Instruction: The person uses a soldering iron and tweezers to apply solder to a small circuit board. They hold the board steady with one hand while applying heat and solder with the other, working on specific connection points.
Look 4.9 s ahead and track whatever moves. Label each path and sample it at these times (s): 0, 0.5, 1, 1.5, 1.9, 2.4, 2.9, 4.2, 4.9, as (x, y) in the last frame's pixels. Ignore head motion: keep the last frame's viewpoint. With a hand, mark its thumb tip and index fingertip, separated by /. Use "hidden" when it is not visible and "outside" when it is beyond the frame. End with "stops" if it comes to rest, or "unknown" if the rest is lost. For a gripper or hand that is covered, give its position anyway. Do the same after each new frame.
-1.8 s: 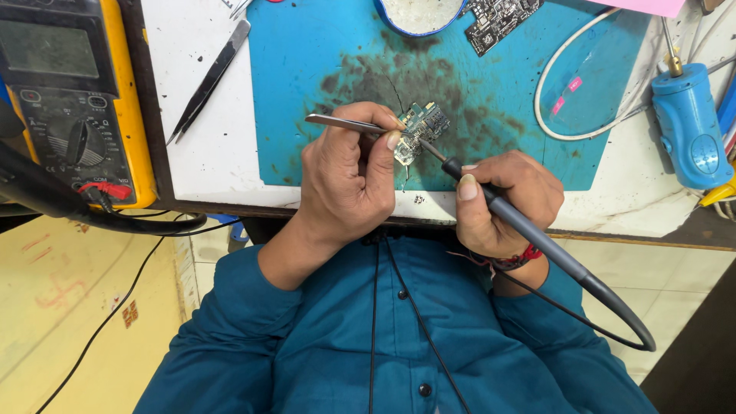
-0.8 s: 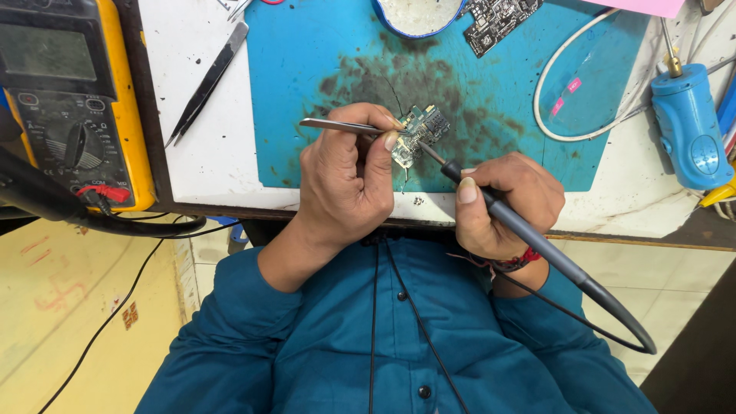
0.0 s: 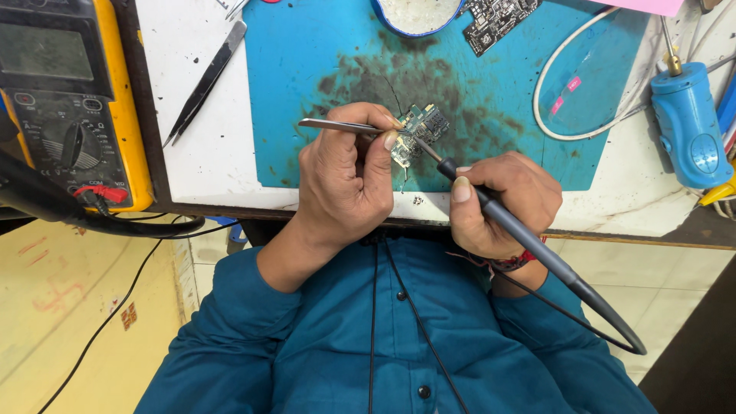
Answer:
right hand: (461, 172)/(471, 173) (465, 172)/(475, 173) (463, 174)/(473, 174) (463, 176)/(473, 176) (459, 175)/(470, 176) (477, 178)/(490, 168) (468, 180)/(482, 171) (468, 182)/(483, 175) (464, 182)/(479, 179)

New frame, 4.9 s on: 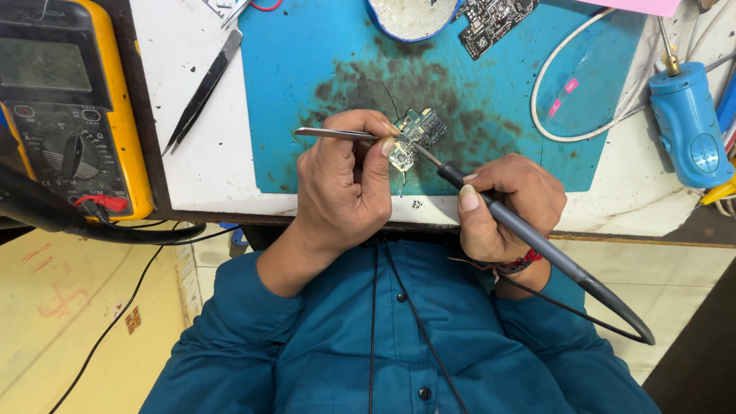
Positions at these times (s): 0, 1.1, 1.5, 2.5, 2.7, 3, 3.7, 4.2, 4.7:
grey soldering iron: (505, 214) (506, 213) (506, 212) (488, 223) (486, 222) (488, 221) (494, 203) (484, 222) (481, 222)
right hand: (465, 184)/(479, 181) (471, 182)/(483, 179) (469, 183)/(482, 180) (453, 186)/(470, 183) (453, 185)/(470, 182) (452, 185)/(469, 183) (457, 184)/(487, 174) (446, 191)/(463, 188) (444, 189)/(461, 188)

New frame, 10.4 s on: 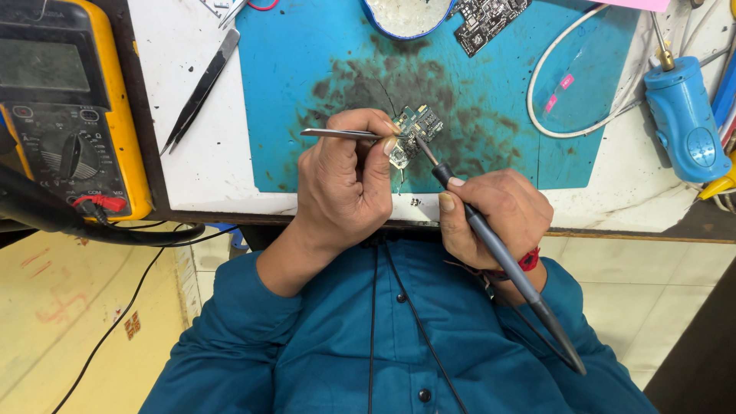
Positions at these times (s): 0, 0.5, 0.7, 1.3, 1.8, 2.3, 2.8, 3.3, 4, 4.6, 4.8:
grey soldering iron: (477, 221) (478, 222) (477, 222) (489, 212) (483, 222) stops
right hand: (445, 187)/(459, 186) (444, 186)/(460, 188) (445, 186)/(460, 186) (447, 192)/(480, 178) (443, 194)/(462, 187) stops

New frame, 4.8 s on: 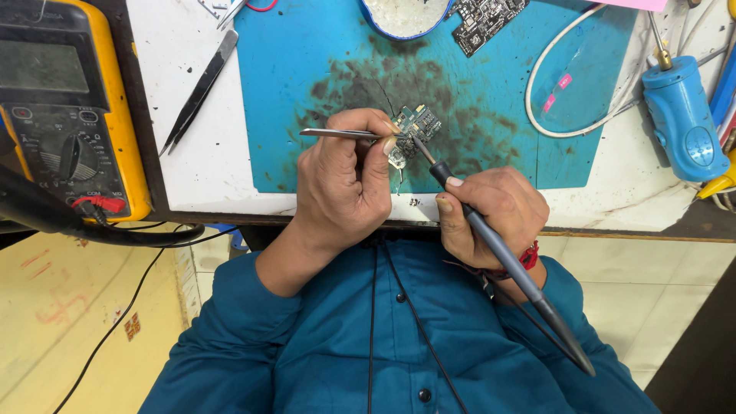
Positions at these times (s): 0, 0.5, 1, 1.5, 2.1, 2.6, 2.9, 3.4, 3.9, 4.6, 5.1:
grey soldering iron: (477, 221) (485, 220) (457, 174) (455, 172) (500, 219) (496, 218) (496, 219) (494, 220) (494, 220) (512, 212) (505, 221)
silver metal tweezers: (348, 135) (338, 139) (343, 149) (324, 139) (358, 138) stops
small green circuit board: (412, 133) (412, 133) (417, 130) (412, 143) (419, 147) stops
left hand: (388, 137)/(381, 125) (383, 137)/(375, 124) (389, 155)/(383, 141) (377, 141)/(367, 127) (395, 138)/(387, 129) stops
right hand: (437, 188)/(458, 185) (449, 187)/(464, 173) (439, 158)/(441, 136) (422, 169)/(441, 134) (466, 188)/(472, 179) (462, 187)/(470, 182) (461, 186)/(468, 183) (461, 187)/(469, 183) (461, 186)/(469, 185) (477, 183)/(487, 168) (463, 183)/(477, 177)

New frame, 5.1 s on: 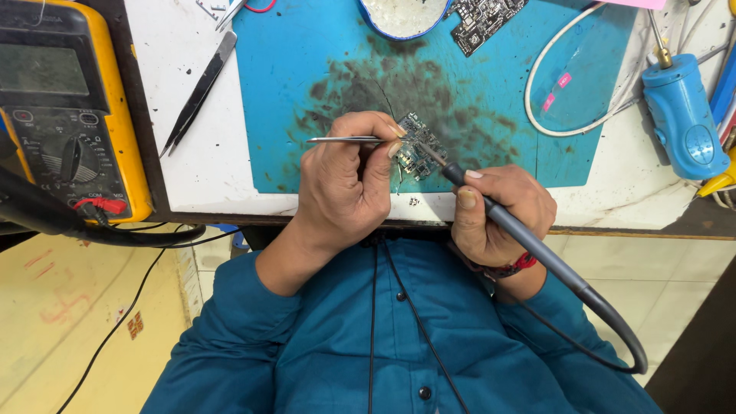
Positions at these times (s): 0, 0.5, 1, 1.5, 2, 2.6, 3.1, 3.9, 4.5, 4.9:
grey soldering iron: (506, 220) (509, 211) (517, 209) (512, 211) stops

